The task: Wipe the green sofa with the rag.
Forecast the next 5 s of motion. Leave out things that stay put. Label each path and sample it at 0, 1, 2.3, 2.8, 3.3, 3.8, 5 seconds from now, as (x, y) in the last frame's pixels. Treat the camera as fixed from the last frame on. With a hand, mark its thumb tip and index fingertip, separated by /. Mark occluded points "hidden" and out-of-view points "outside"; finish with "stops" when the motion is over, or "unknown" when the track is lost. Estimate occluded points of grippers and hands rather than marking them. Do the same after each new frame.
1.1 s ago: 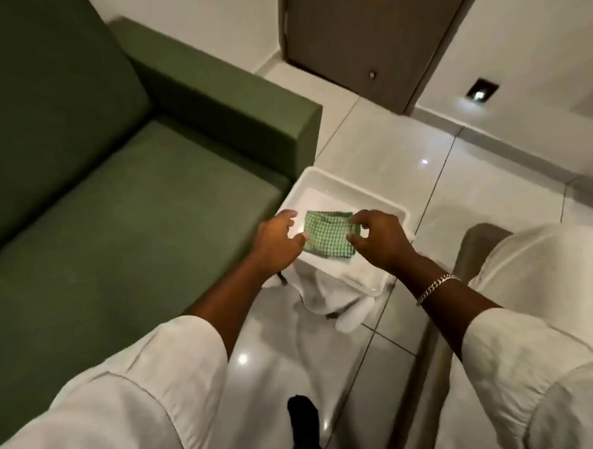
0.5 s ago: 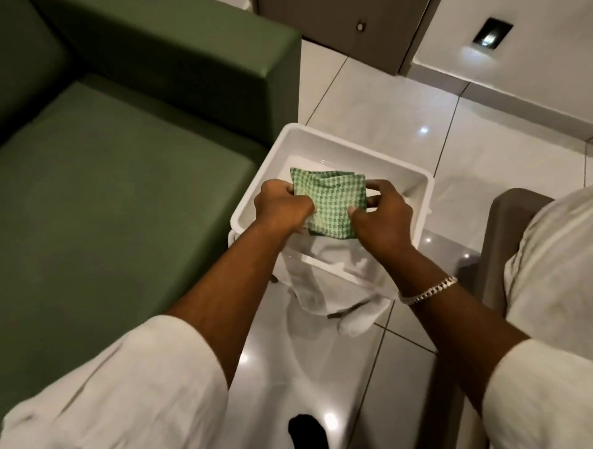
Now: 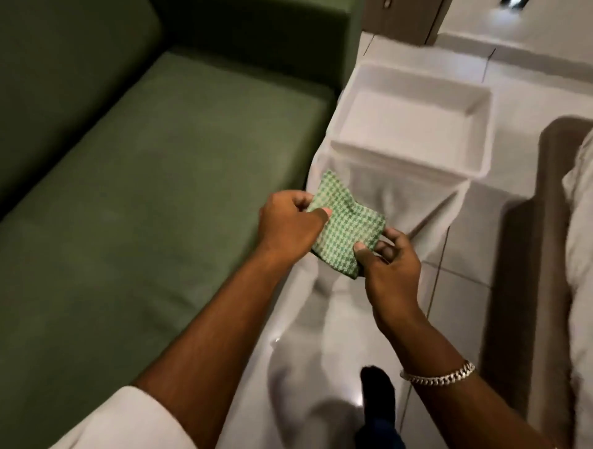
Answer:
green checkered rag: (344, 225) (261, 295) (271, 292) (272, 298) (267, 300) (256, 329) (218, 398)
left hand: (326, 210)/(322, 215) (245, 306)/(253, 277) (251, 304)/(263, 269) (250, 303)/(264, 268) (253, 303)/(265, 268) (251, 305)/(267, 268) (214, 370)/(233, 326)
right hand: (357, 246)/(372, 227) (258, 304)/(271, 285) (259, 298)/(268, 281) (257, 304)/(270, 285) (248, 307)/(265, 287) (241, 337)/(255, 314) (206, 404)/(223, 378)

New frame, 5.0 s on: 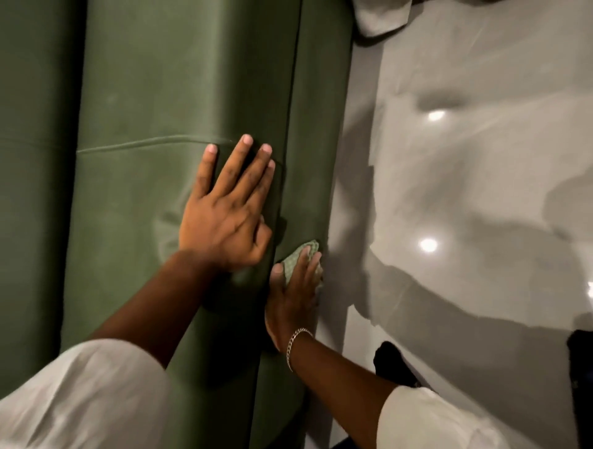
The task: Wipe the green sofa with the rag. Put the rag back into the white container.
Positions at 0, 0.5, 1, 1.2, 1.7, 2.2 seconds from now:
green checkered rag: (302, 266) (318, 74) (291, 308) (311, 266) outside outside
left hand: (261, 222)/(264, 162) (264, 224)/(265, 159) (265, 225)/(268, 157) (265, 220)/(270, 163) outside outside
right hand: (279, 268)/(308, 249) (302, 85)/(313, 58) (285, 329)/(286, 287) (308, 273)/(307, 235) unknown

